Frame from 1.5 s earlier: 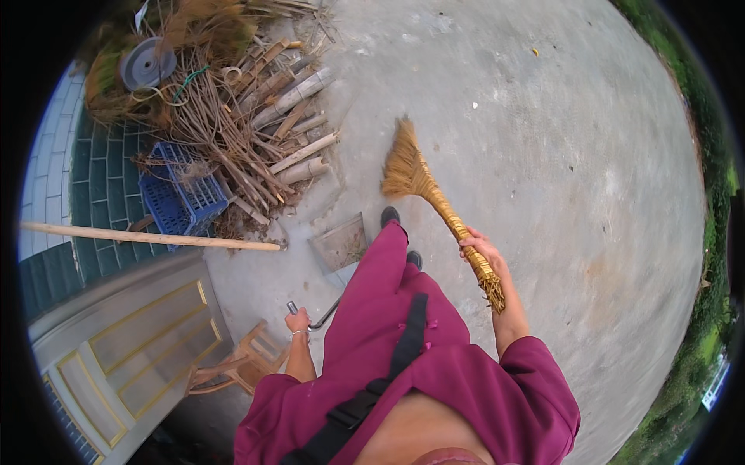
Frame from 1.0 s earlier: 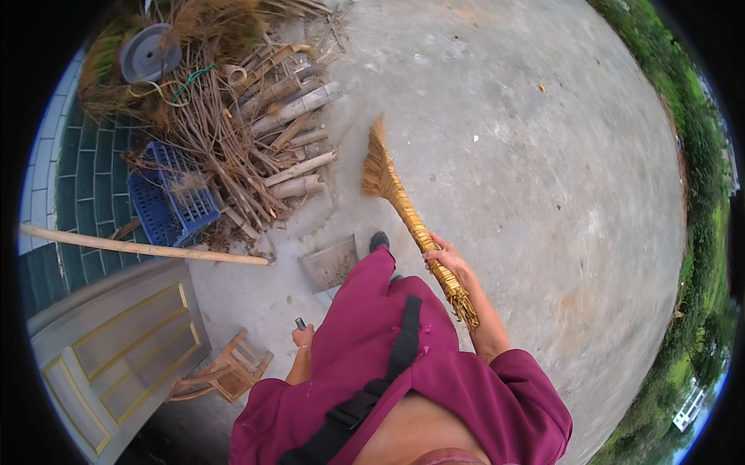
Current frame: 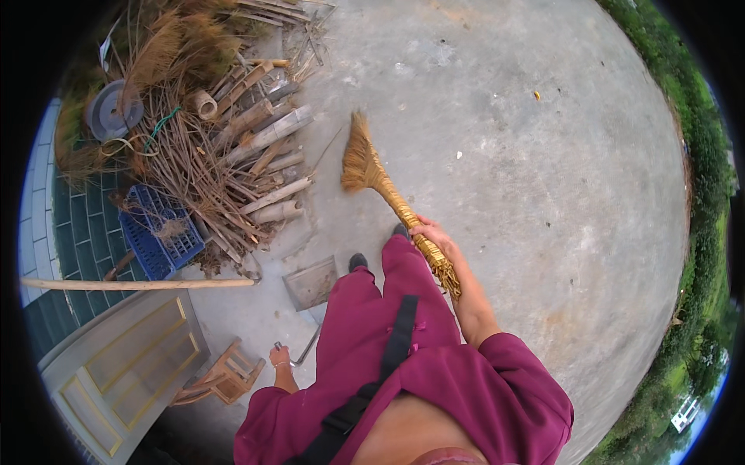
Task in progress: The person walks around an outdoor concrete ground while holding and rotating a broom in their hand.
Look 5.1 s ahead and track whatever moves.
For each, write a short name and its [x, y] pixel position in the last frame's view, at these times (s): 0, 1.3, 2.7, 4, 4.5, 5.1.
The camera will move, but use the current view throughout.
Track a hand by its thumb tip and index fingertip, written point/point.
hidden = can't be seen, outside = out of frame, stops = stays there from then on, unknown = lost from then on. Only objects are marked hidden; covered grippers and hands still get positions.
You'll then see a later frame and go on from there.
straw broom with gold-wrapped handle: [392, 198] [412, 110] [450, 56] outside outside outside
left hand: [286, 347]/[280, 348] [291, 236]/[293, 237] [302, 119]/[304, 121] [291, 48]/[293, 52] [301, 37]/[303, 39] [311, 12]/[311, 17]
right hand: [412, 234]/[412, 217] [422, 140]/[427, 132] [462, 78]/[461, 79] [383, 1]/[384, 5] outside outside

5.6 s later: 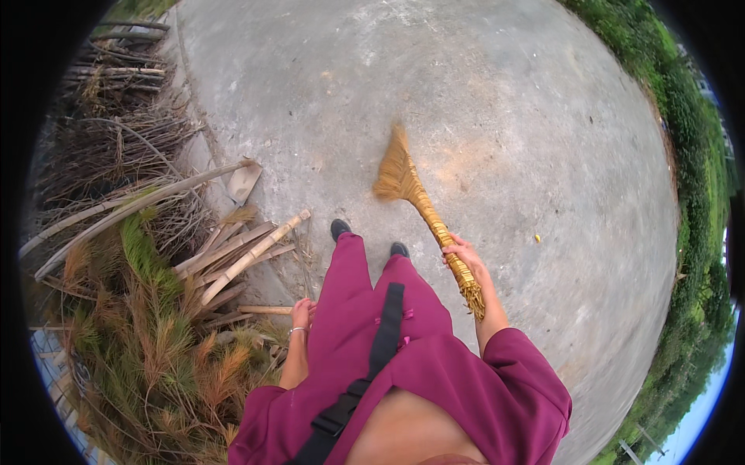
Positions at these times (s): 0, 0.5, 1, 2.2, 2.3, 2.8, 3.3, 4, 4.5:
straw broom with gold-wrapped handle: [428, 213] [406, 201] [356, 182] [285, 122] [288, 119] [280, 108] [281, 96] [295, 83] [311, 54]
left hand: [308, 300]/[308, 296] [295, 296]/[296, 294] [287, 297]/[288, 294] [289, 241]/[291, 239] [288, 241]/[291, 239] [263, 222]/[268, 222] [255, 217]/[257, 215] [249, 178]/[252, 178] [257, 169]/[261, 170]
right hand: [453, 251]/[453, 236] [417, 255]/[422, 227] [380, 217]/[387, 196] [310, 136]/[310, 128] [314, 126]/[313, 124] [300, 129]/[303, 119] [305, 114]/[309, 104] [324, 86]/[327, 90] [344, 61]/[341, 59]

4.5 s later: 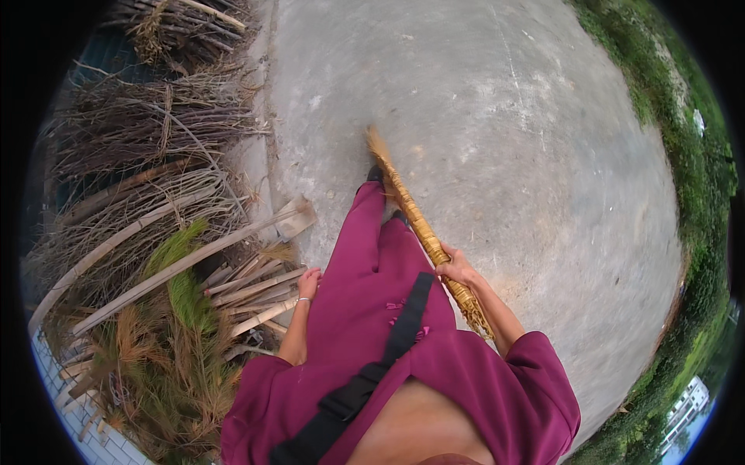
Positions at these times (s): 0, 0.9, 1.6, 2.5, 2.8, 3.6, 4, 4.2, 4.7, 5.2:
straw broom with gold-wrapped handle: [417, 221] [436, 218] [442, 185] [401, 117] [350, 69] [384, 2] [283, 9] outside outside outside
left hand: [318, 276]/[320, 274] [308, 271]/[310, 268] [300, 252]/[303, 250] [274, 203]/[276, 201] [274, 183]/[277, 184] [261, 118]/[263, 117] [236, 78]/[239, 78] [227, 76]/[231, 77] [236, 57]/[239, 59] [243, 28]/[246, 30]
right hand: [443, 277]/[441, 247] [441, 278]/[451, 252] [447, 230]/[451, 219] [401, 150]/[409, 142] [355, 100]/[368, 85] [385, 21]/[393, 20] [297, 14]/[307, 14] [323, 2]/[334, 4] outside outside

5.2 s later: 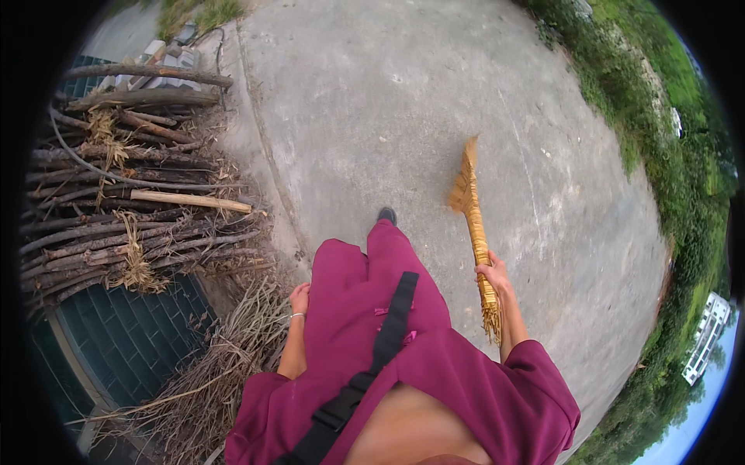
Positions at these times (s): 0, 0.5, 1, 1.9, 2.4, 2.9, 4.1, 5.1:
straw broom with gold-wrapped handle: [477, 232] [316, 134] [393, 114] [262, 66] [240, 63] [237, 93] [249, 51] [236, 1]
left hand: [308, 288]/[309, 284] [262, 231]/[265, 227] [245, 211]/[248, 209] [268, 217]/[272, 216] [258, 208]/[261, 206] [252, 206]/[255, 205] [237, 145]/[240, 146] [222, 79]/[225, 82]
right hand: [476, 271]/[481, 252] [332, 162]/[338, 146] [393, 146]/[400, 139] [269, 89]/[275, 75] [269, 70]/[271, 63] [267, 95]/[270, 93] [273, 48]/[275, 54] outside

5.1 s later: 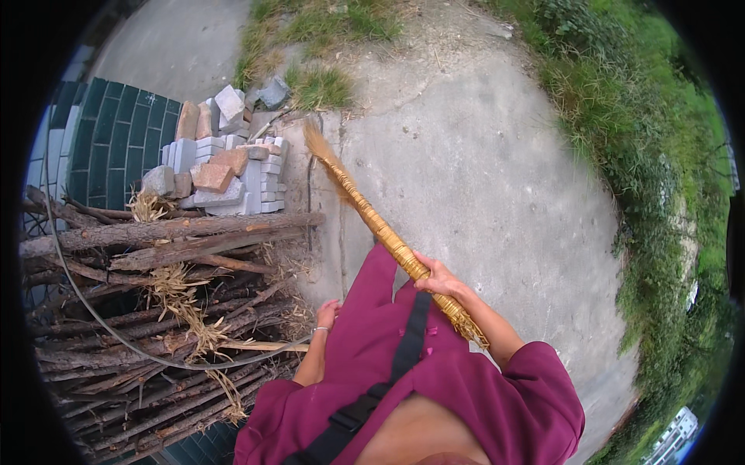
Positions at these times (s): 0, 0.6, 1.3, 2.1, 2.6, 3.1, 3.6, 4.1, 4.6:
straw broom with gold-wrapped handle: [375, 224] [393, 182] [445, 165] [510, 143] [556, 186] [554, 125] [595, 219] [597, 247] [618, 191]
left hand: [336, 304]/[336, 299] [326, 269]/[328, 267] [356, 214]/[357, 213] [404, 147]/[404, 148] [445, 97]/[441, 99] [477, 86]/[474, 88] [523, 107]/[520, 109] [553, 113]/[549, 115] [587, 115]/[583, 116]
right hand: [417, 283]/[412, 253] [409, 221]/[409, 204] [453, 203]/[455, 189] [506, 174]/[507, 171] [542, 198]/[544, 206] [551, 145]/[547, 146] [587, 222]/[583, 229] [591, 248]/[584, 253] [614, 198]/[608, 203]

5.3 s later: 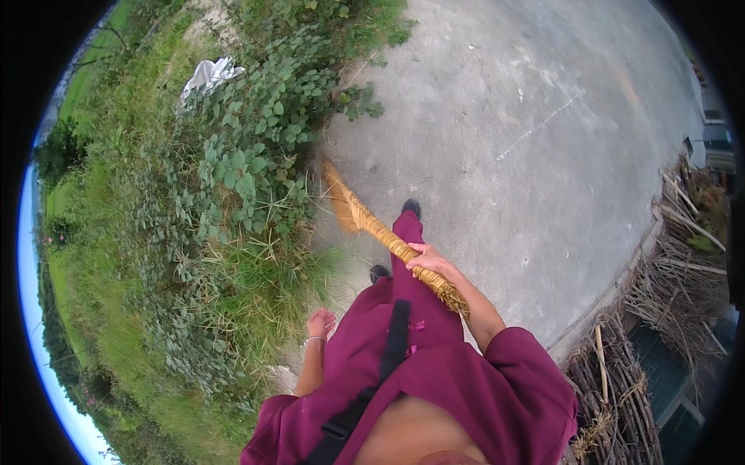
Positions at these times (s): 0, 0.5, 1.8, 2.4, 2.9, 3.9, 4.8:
straw broom with gold-wrapped handle: [382, 234] [446, 163] [431, 68] [503, 53] [483, 49] [425, 149] [452, 40]
left hand: [323, 315]/[324, 312] [327, 256]/[329, 254] [299, 144]/[303, 146] [328, 84]/[331, 86] [353, 45]/[355, 47] [384, 8]/[385, 12] outside
right hand: [419, 265]/[417, 245] [462, 221]/[461, 200] [426, 99]/[437, 94] [497, 73]/[505, 75] [488, 64]/[488, 71] [408, 106]/[409, 131] [433, 20]/[441, 39]

